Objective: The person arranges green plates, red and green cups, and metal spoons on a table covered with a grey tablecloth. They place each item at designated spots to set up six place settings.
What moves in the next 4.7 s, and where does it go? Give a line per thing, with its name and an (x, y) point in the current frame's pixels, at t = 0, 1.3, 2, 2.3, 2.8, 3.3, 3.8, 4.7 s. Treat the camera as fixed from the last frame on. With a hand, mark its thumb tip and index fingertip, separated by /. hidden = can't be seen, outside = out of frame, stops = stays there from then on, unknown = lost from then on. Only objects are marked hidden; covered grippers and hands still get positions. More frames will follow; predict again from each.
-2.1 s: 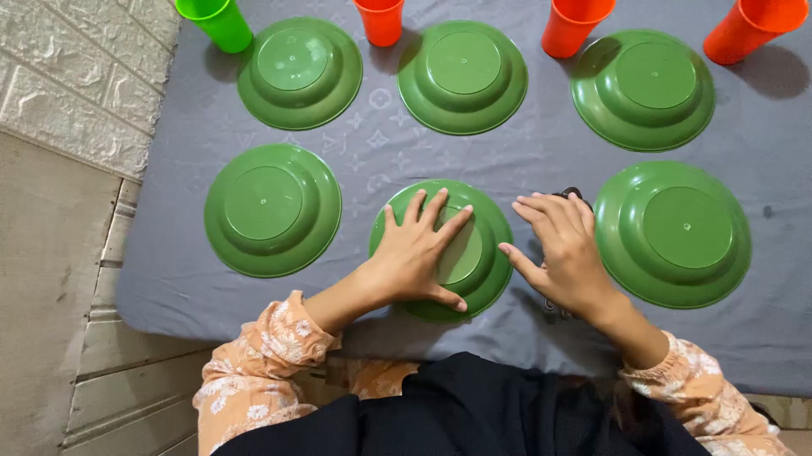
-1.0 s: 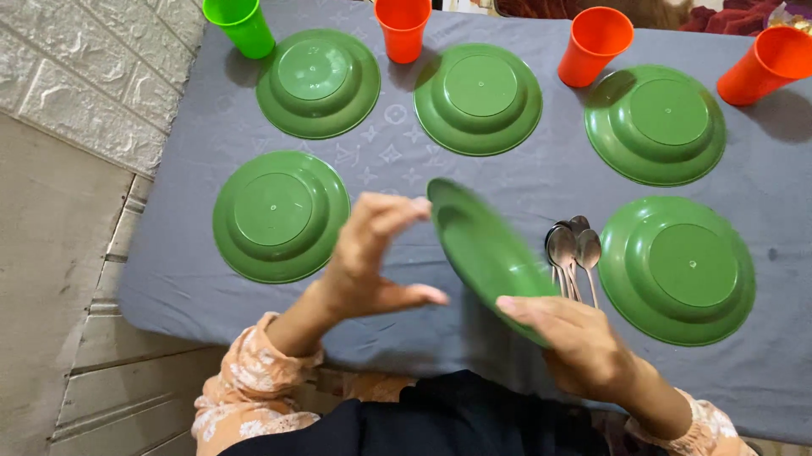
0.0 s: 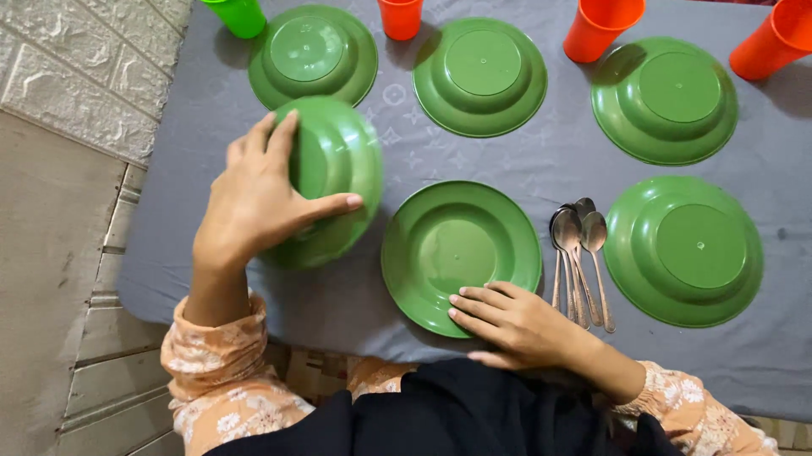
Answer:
green plate: (315, 181) (478, 256) (481, 258) (481, 258) (481, 258) hidden hidden hidden
green plate: (685, 250) (685, 250) (692, 254) (770, 221) (546, 263) (480, 262) (461, 263) (461, 263)
green plate: (480, 75) (480, 75) (480, 75) (480, 75) (480, 75) (480, 75) (480, 75) (506, 67)
left hand: (359, 202)/(293, 112) (443, 193)/(449, 181) (446, 198)/(455, 182) (443, 180)/(445, 143) (487, 323)/(517, 281) (459, 335)/(502, 316) (453, 345)/(464, 305) (531, 81)/outside
right hand: (466, 358)/(452, 316) (613, 239)/(625, 210) (642, 242)/(752, 213) (726, 222)/outside (481, 339)/(603, 269) (570, 267)/(566, 257) (522, 273)/(524, 275) (526, 263)/(538, 243)

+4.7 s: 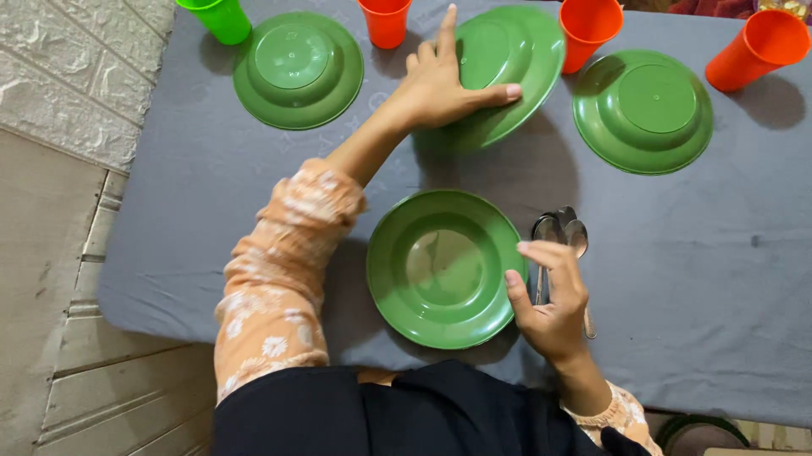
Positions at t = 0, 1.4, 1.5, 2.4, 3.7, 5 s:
green plate: (492, 79) (448, 268) (448, 268) (448, 268) hidden hidden
green plate: (297, 70) (302, 74) (303, 72) (358, 115) (451, 267) (451, 267)
green plate: (643, 110) (643, 110) (643, 110) (643, 110) (636, 108) (447, 208)
left hand: (517, 93)/(448, 3) (341, 69)/(264, 38) (342, 69)/(265, 38) (329, 78)/(343, 109) (423, 193)/(429, 177) (399, 225)/(396, 230)
right hand: (512, 271)/(524, 251) (470, 360)/(455, 336) (469, 356)/(454, 336) (523, 283)/(521, 267) (600, 122)/(685, 96) (478, 308)/(527, 221)

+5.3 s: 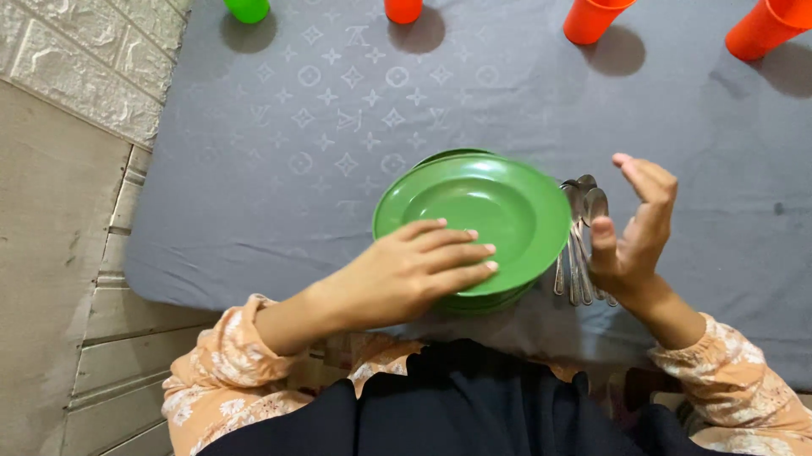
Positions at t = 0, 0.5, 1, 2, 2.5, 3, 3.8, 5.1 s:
green plastic cup: (247, 10) (247, 10) (247, 10) (247, 10) (247, 10) outside outside (503, 70)
red plastic cup: (403, 10) (403, 10) (403, 10) (458, 90) (458, 126) stops
red plastic cup: (595, 19) (595, 19) (595, 19) (526, 22) (467, 88) (477, 90) stops
red plastic cup: (766, 28) (766, 28) (766, 28) (766, 28) (766, 28) (766, 28) (626, 5) (476, 109)
left hand: (453, 279)/(491, 271) (464, 333)/(489, 286) (417, 67)/(417, 19) (465, 134)/(445, 34) (409, 117)/(411, 33) outside (379, 48)/(391, 25) (492, 139)/(467, 12)
right hand: (605, 219)/(622, 167) (616, 184)/(629, 160) (587, 68)/(601, 33) (548, 79)/(540, 83) (499, 132)/(479, 123) (725, 39)/outside (639, 52)/(627, 35) (629, 165)/(612, 157)

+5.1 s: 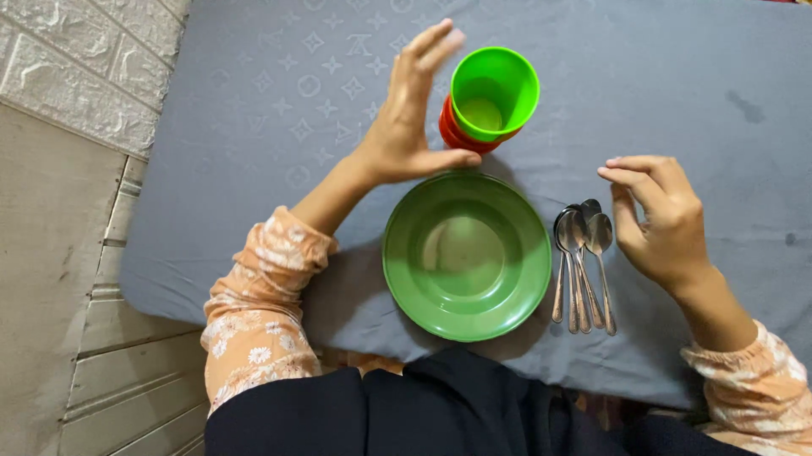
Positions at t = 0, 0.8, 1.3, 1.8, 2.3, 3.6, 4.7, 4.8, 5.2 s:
green plate: hidden hidden hidden hidden hidden (456, 238) (484, 249) (496, 246) (469, 97)
green plate: (467, 257) (467, 257) (467, 257) (467, 257) (461, 244) (272, 27) (282, 43) stops
green plastic cup: (494, 94) (554, 114) (700, 278) (740, 258) (737, 275) stops
red plastic cup: (454, 139) (485, 169) (580, 269) (629, 268) stops
red plastic cup: (461, 133) (494, 165) (601, 268) (652, 263) stops
red plastic cup: (468, 130) (502, 158) (622, 267) (673, 260) (668, 270) stops
left hand: (485, 159)/(457, 40) (530, 197)/(529, 91) (550, 328)/(576, 210) (438, 200)/(436, 163) (418, 210)/(420, 186) (292, 42)/(293, 42) (439, 170)/(450, 119) (439, 225)/(494, 189) (387, 71)/(401, 64)
right hand: (621, 181)/(604, 173) (587, 261)/(634, 199) (592, 298)/(661, 256) (632, 270)/(752, 278) (649, 352)/(762, 387) (469, 325)/(480, 292) (546, 330)/(542, 302) (596, 318)/(575, 292) (567, 264)/(611, 222)

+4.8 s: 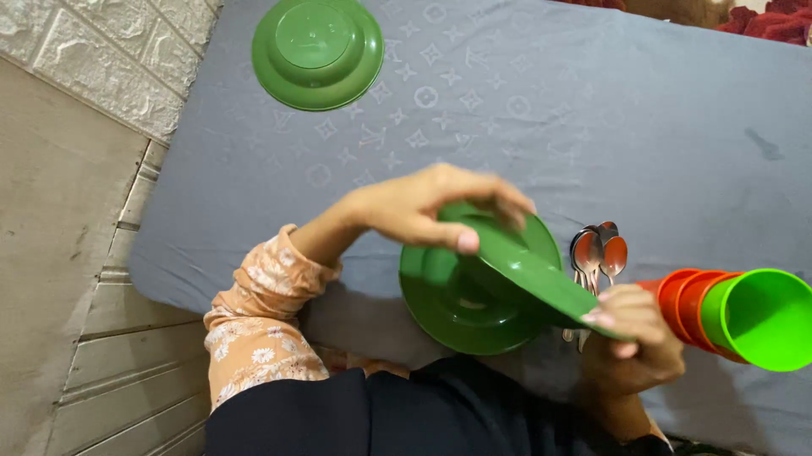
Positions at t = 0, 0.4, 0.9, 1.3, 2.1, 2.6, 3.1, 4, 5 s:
green plate: hidden hidden hidden hidden (484, 276) (484, 276) (484, 276) (484, 276) (529, 246)
green plate: (467, 298) (467, 298) (467, 298) (491, 268) (536, 260) (608, 97) (696, 118) (696, 114) (669, 116)
green plate: (527, 269) (505, 114) (491, 81) (495, 80) stops
left hand: (478, 244)/(532, 210) (426, 80)/(439, 74) (448, 113)/(447, 108) (435, 127)/(440, 97) (470, 120)/(479, 111) (507, 46)/(526, 43) (647, 120)/(650, 121) (626, 117)/(609, 112) (439, 196)/(438, 178)
right hand: (624, 352)/(598, 322) (595, 293)/(645, 255) (477, 324)/(486, 292) (462, 372)/(474, 331) (591, 357)/(577, 331) (617, 322)/(639, 273) (512, 301)/(513, 282) (489, 312)/(497, 291) (589, 328)/(581, 306)

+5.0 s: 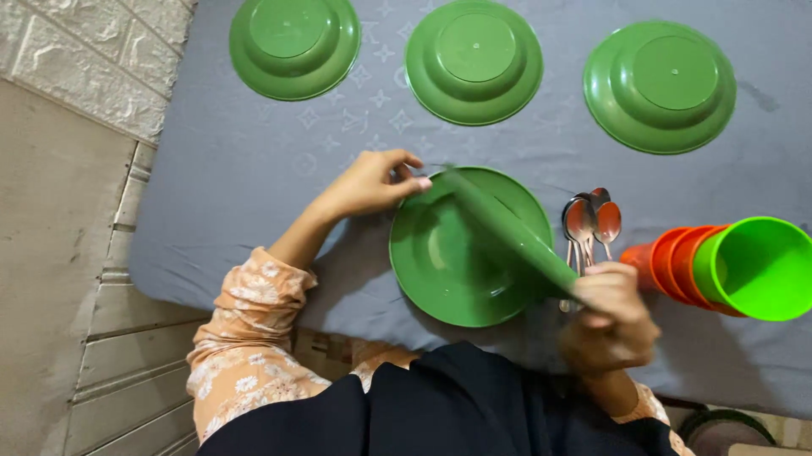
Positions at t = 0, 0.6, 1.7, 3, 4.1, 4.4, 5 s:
green plate: hidden hidden (415, 128) (182, 143) (255, 186) stops
green plate: (450, 260) (358, 122) (354, 73) (496, 226) (473, 251) (471, 233) (402, 150)
green plate: (510, 234) (540, 199) (460, 244) (419, 248) stops
green plastic cup: (757, 269) (757, 269) (757, 269) (757, 269) (757, 269) (757, 269) (737, 263)
red plastic cup: (685, 265) (685, 265) (685, 265) (685, 265) (685, 265) (685, 265) (668, 256)
left hand: (423, 186)/(422, 168) (299, 102)/(298, 99) (288, 84)/(297, 86) (175, 204)/(186, 162) (359, 252)/(355, 197) (410, 232)/(411, 227) (355, 186)/(344, 162)
right hand: (575, 314)/(568, 292) (625, 248)/(616, 238) (442, 300)/(488, 231) (575, 260)/(553, 226) (556, 278)/(575, 249) (572, 350)/(587, 256) (634, 270)/(716, 261)

